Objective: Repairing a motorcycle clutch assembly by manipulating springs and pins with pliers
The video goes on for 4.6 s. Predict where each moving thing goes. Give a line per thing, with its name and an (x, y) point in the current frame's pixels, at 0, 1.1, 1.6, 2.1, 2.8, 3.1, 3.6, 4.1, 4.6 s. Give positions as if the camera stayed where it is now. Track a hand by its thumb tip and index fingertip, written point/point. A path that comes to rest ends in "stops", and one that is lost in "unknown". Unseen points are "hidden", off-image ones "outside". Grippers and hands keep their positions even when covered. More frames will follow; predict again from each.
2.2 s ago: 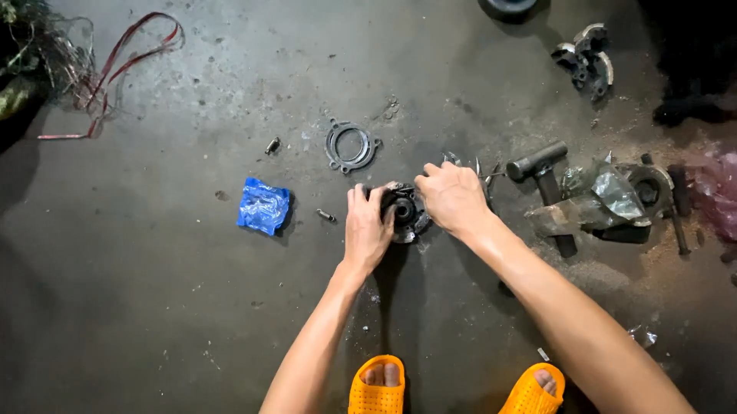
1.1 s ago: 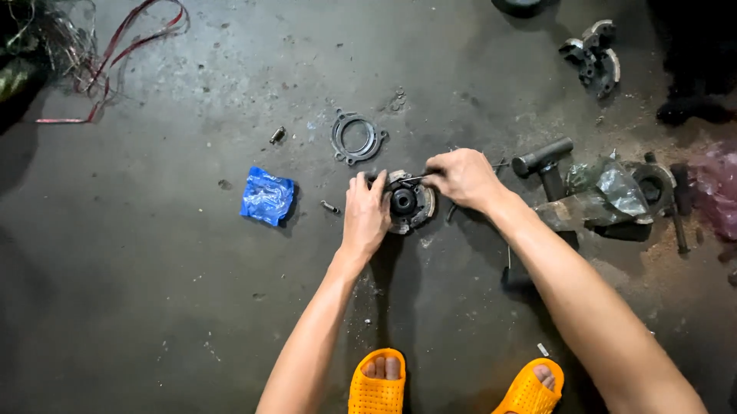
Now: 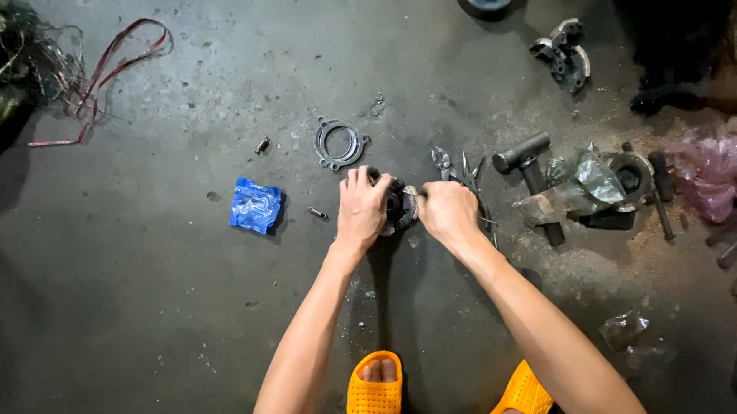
round black clutch hub plate: (391, 205) (389, 217) (389, 210) (389, 210) (389, 210) (389, 210) (377, 192) stops
spring-linked set of clutch shoes: (396, 206) (389, 213) (389, 208) (389, 208) (389, 208) (389, 208) (379, 188) stops
thin metal hook rod: (454, 207) (426, 198) (427, 202) (426, 201) (425, 209) (431, 213) (417, 226) (433, 208) (425, 199)
left hand: (385, 189)/(388, 182) (396, 213)/(389, 192) (393, 210)/(390, 202) (391, 205)/(385, 197) (387, 222)/(386, 215) (352, 212)/(352, 205) (382, 192)/(381, 184) (388, 200)/(385, 200) (389, 200)/(387, 199)
right hand: (422, 197)/(426, 203) (399, 196)/(397, 190) (416, 190)/(407, 195) (398, 208)/(402, 195) (404, 203)/(405, 201) (417, 204)/(417, 206) (400, 227)/(396, 230) (419, 196)/(411, 196) (399, 187)/(404, 181)

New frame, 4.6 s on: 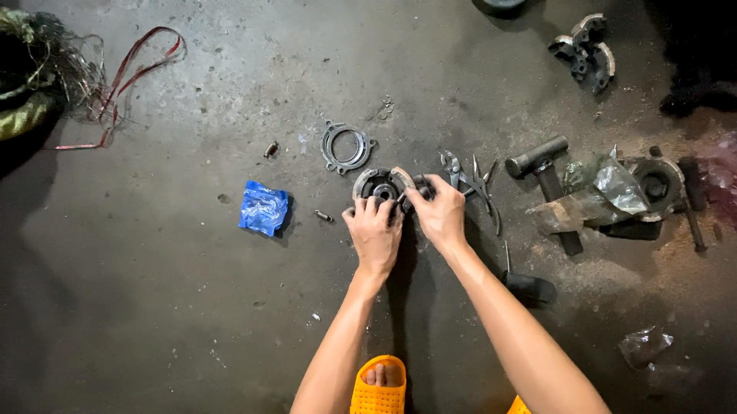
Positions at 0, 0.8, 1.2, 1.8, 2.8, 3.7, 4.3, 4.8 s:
round black clutch hub plate: (383, 195) (393, 200) (395, 192) (398, 205) (405, 207) (411, 210) (400, 216) (399, 219)
spring-linked set of clutch shoes: (385, 194) (398, 198) (399, 192) (399, 207) (407, 207) (414, 210) (403, 209) (401, 218)
thin metal hook rod: (435, 205) (459, 183) (454, 196) (446, 202) (431, 227) (429, 243) (424, 225) (421, 217)
left hand: (398, 206)/(395, 204) (390, 222)/(385, 173) (411, 228)/(379, 167) (386, 224)/(370, 191) (397, 221)/(382, 198) (400, 223)/(388, 196) (398, 220)/(389, 204) (389, 213)/(387, 201)
right hand: (408, 192)/(413, 186) (446, 183)/(443, 180) (447, 201)/(447, 197) (416, 209)/(425, 208) (413, 221)/(411, 222) (414, 231)/(412, 230) (403, 225)/(411, 221) (401, 222)/(411, 224)

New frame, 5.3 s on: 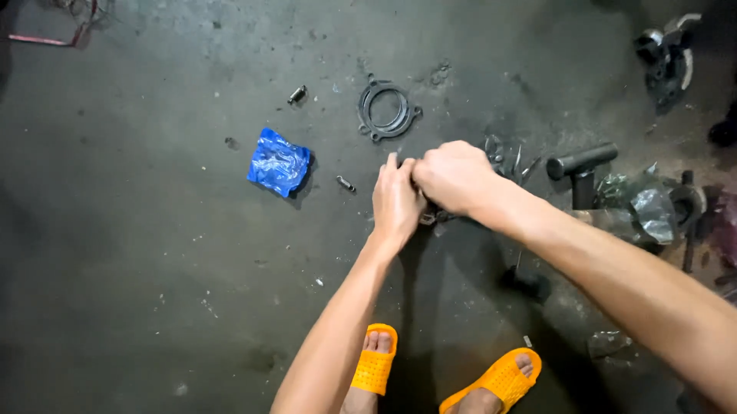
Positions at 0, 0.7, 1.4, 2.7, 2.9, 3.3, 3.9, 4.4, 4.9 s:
round black clutch hub plate: (431, 198) (439, 173) (441, 176) (428, 179) (428, 183) (428, 195) (446, 180) (443, 158) (440, 151)
spring-linked set of clutch shoes: (432, 205) (439, 174) (444, 178) (429, 179) (429, 183) (431, 200) (451, 180) (445, 156) (442, 149)
thin metal hook rod: (451, 179) (491, 186) (458, 211) (454, 177) (456, 183) (450, 166) (482, 211) (473, 214) (482, 202)
left hand: (418, 189)/(416, 170) (428, 190)/(410, 157) (426, 190)/(415, 159) (417, 178)/(409, 164) (416, 179)/(408, 166) (414, 183)/(409, 165) (425, 215)/(439, 155) (433, 186)/(434, 168) (438, 174)/(436, 172)
right hand: (429, 181)/(436, 183) (465, 184)/(473, 185) (447, 204)/(444, 200) (433, 176)/(445, 184) (432, 183)/(445, 191) (424, 169)/(438, 174) (466, 202)/(466, 198) (460, 202)/(458, 202) (464, 194)/(458, 196)

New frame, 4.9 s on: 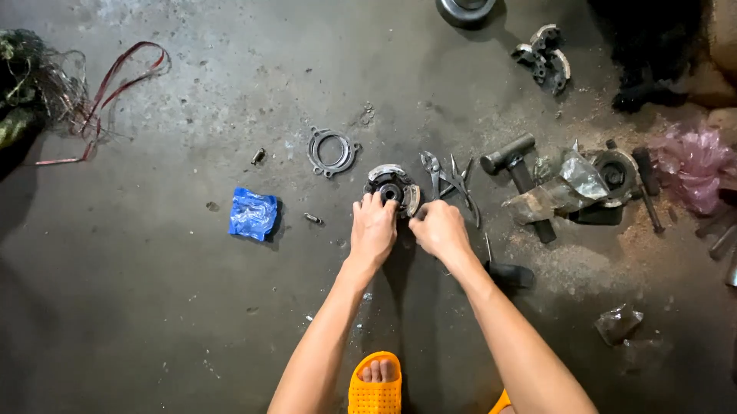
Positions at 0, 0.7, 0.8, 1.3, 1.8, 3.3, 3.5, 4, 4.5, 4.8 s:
round black clutch hub plate: (390, 193) (396, 198) (393, 197) (391, 197) (389, 196) (393, 187) (394, 187) (394, 184) (371, 205) (366, 204)
spring-linked set of clutch shoes: (391, 191) (401, 197) (399, 197) (392, 195) (390, 194) (401, 184) (403, 183) (401, 182) (379, 207) (382, 207)
thin metal hook rod: (438, 228) (435, 217) (439, 219) (434, 224) (433, 226) (436, 223) (436, 236) (448, 242) (431, 286) (431, 286)
left hand: (394, 212)/(393, 211) (400, 228)/(387, 172) (403, 226)/(382, 175) (398, 218)/(394, 204) (399, 216)/(396, 210) (399, 213)/(388, 167) (403, 215)/(388, 168) (403, 214)/(387, 158) (382, 228)/(355, 180) (382, 224)/(349, 180)
right hand: (418, 224)/(417, 228) (417, 214)/(422, 216) (420, 218)/(423, 218) (419, 220)/(420, 225) (420, 216)/(418, 221) (420, 208)/(425, 204) (423, 220)/(425, 211) (431, 226)/(437, 229) (376, 181)/(395, 174) (403, 183)/(418, 187)

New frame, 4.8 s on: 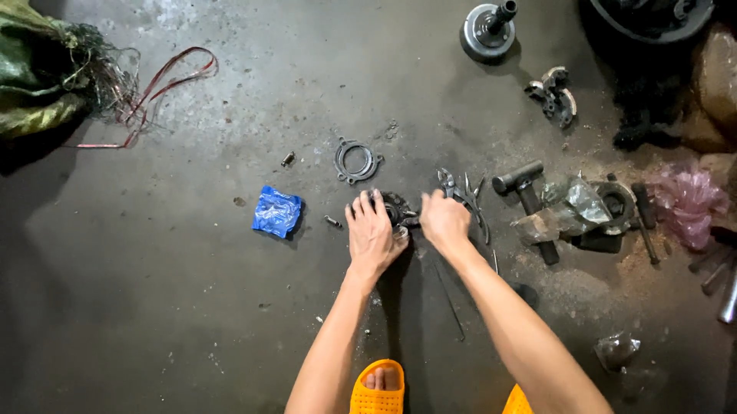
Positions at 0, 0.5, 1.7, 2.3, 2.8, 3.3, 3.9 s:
round black clutch hub plate: (389, 215) (392, 213) (398, 213) (384, 207) (387, 207) (370, 198) (328, 166)
spring-linked set of clutch shoes: (403, 220) (416, 220) (425, 231) (410, 220) (394, 207) (400, 188) (396, 206)
left hand: (402, 236)/(375, 191) (399, 241)/(382, 189) (404, 246)/(396, 191) (399, 233)/(376, 187) (394, 241)/(372, 192) (373, 214)/(367, 179) (337, 163)/(335, 159)
right hand: (424, 200)/(437, 205) (415, 216)/(419, 213) (419, 229)/(423, 222) (443, 232)/(435, 228) (424, 206)/(419, 193) (384, 185)/(381, 180) (390, 192)/(387, 194)

